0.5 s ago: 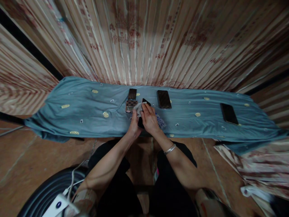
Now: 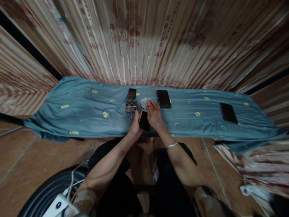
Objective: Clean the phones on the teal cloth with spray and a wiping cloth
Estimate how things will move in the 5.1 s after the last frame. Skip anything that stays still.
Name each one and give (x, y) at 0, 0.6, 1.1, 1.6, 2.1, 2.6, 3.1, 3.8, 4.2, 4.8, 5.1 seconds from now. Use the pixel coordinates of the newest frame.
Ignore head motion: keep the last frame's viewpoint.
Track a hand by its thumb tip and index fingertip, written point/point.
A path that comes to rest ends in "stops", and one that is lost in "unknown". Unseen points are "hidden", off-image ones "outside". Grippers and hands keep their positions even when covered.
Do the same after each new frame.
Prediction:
lavender-backed smartphone: (145, 118) (140, 112) (134, 108) (135, 109) (131, 106) (141, 108) (142, 107) (144, 106) (144, 107) (146, 106) (150, 109)
small white wiping cloth: (145, 103) (140, 109) (133, 118) (133, 119) (138, 117) (150, 117) (154, 116) (155, 115) (155, 114) (155, 114) (161, 111)
left hand: (138, 108)/(148, 106) (131, 107)/(142, 104) (124, 107)/(136, 106) (126, 105)/(136, 103) (122, 102)/(134, 102) (132, 102)/(140, 102) unknown
right hand: (148, 107)/(146, 101) (144, 114)/(140, 106) (138, 123)/(130, 115) (137, 124)/(128, 116) (143, 122)/(135, 114) (147, 114)/(147, 114) (150, 113)/(152, 112) (151, 112)/(152, 112) unknown

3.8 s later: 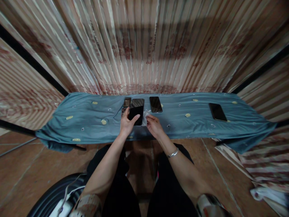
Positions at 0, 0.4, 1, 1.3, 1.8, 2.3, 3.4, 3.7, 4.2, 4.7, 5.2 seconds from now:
lavender-backed smartphone: (136, 112) (136, 112) (139, 111) (143, 114) (146, 117) (152, 121) (146, 124) (146, 124) (144, 124) (137, 116) (131, 115)
small white wiping cloth: (145, 118) (145, 118) (145, 118) (150, 114) (156, 111) (157, 108) (152, 108) (150, 108) (146, 110) (135, 117) (130, 125)
left hand: (139, 114)/(130, 107) (141, 117)/(131, 107) (145, 123)/(135, 108) (148, 128)/(139, 110) (146, 130)/(144, 113) (149, 136)/(147, 116) (144, 118)/(152, 122) (142, 116)/(151, 122) (142, 119)/(150, 121) (132, 115)/(139, 111) (125, 113)/(136, 110)

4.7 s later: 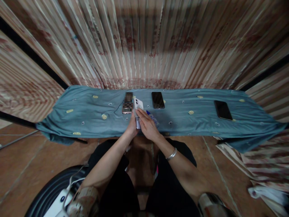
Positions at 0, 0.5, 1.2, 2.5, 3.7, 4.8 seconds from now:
lavender-backed smartphone: (138, 112) (132, 111) (128, 109) (143, 115) (149, 124) (151, 124)
small white wiping cloth: (135, 113) (131, 120) (136, 118) (146, 107) (146, 106) (150, 107)
left hand: (133, 111)/(140, 107) (126, 108)/(137, 106) (121, 105)/(132, 103) (138, 111)/(145, 109) (145, 116)/(151, 115) (148, 116)/(154, 118)
right hand: (139, 120)/(133, 110) (135, 124)/(127, 117) (139, 122)/(132, 116) (146, 112)/(145, 103) (149, 111)/(143, 103) (153, 107)/(149, 105)

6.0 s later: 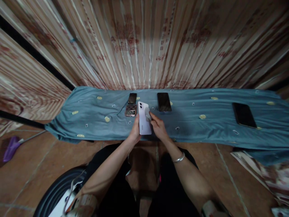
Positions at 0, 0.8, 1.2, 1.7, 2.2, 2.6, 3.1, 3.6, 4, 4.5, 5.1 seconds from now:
lavender-backed smartphone: (144, 119) (133, 114) (135, 114) (135, 113) (136, 111) (137, 112) (140, 116) (144, 118) (145, 120) (146, 122) (146, 123)
small white wiping cloth: (148, 113) (139, 119) (137, 121) (133, 123) (134, 114) (135, 116) (141, 111) (146, 106) (148, 104) (146, 103) (145, 105)
left hand: (139, 114)/(146, 113) (126, 109)/(136, 108) (128, 109)/(137, 108) (130, 110)/(138, 110) (132, 112)/(139, 110) (132, 112)/(139, 111) (135, 113)/(141, 109) (140, 114)/(146, 113) (143, 115)/(149, 116) stops
right hand: (150, 120)/(147, 112) (142, 126)/(137, 119) (142, 126)/(135, 119) (137, 131)/(130, 122) (135, 122)/(132, 113) (137, 127)/(133, 117) (140, 121)/(139, 111) (144, 116)/(143, 106) (146, 114)/(146, 105) stops

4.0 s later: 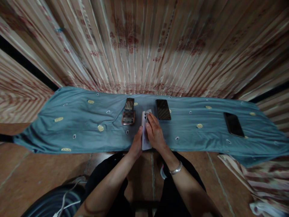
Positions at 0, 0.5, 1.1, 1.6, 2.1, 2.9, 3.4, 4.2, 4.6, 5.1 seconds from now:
small white wiping cloth: (149, 113) (147, 112) (145, 114) (142, 117) (143, 116) (144, 114) (144, 115) (145, 115) (150, 117) (146, 116)
left hand: (143, 125)/(149, 126) (145, 126)/(150, 127) (144, 126)/(149, 126) (141, 124)/(146, 122) (141, 124)/(147, 125) (143, 126)/(148, 127) (141, 126)/(145, 125) (146, 127)/(151, 131) (142, 125)/(149, 126) (137, 124)/(144, 121)

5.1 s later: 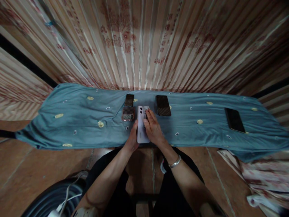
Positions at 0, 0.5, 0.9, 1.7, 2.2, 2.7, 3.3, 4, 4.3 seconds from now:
lavender-backed smartphone: (143, 125) (140, 123) (141, 124) (132, 118) (130, 117) (134, 119) (132, 118) stops
small white wiping cloth: (146, 112) (143, 112) (146, 113) (138, 124) (139, 128) (148, 121) (133, 126) (133, 129) (137, 127)
left hand: (137, 120)/(144, 117) (135, 118)/(141, 115) (134, 119)/(142, 115) (125, 115)/(133, 112) (121, 114)/(135, 111) (126, 116)/(135, 112) (124, 117)/(134, 113) (127, 118)/(137, 114) (124, 116)/(138, 113)
right hand: (144, 120)/(144, 110) (142, 122)/(142, 112) (146, 119)/(145, 110) (142, 134)/(136, 121) (144, 132)/(137, 124) (153, 118)/(148, 115) (138, 135)/(130, 127) (135, 134)/(129, 129) (140, 132)/(134, 128)

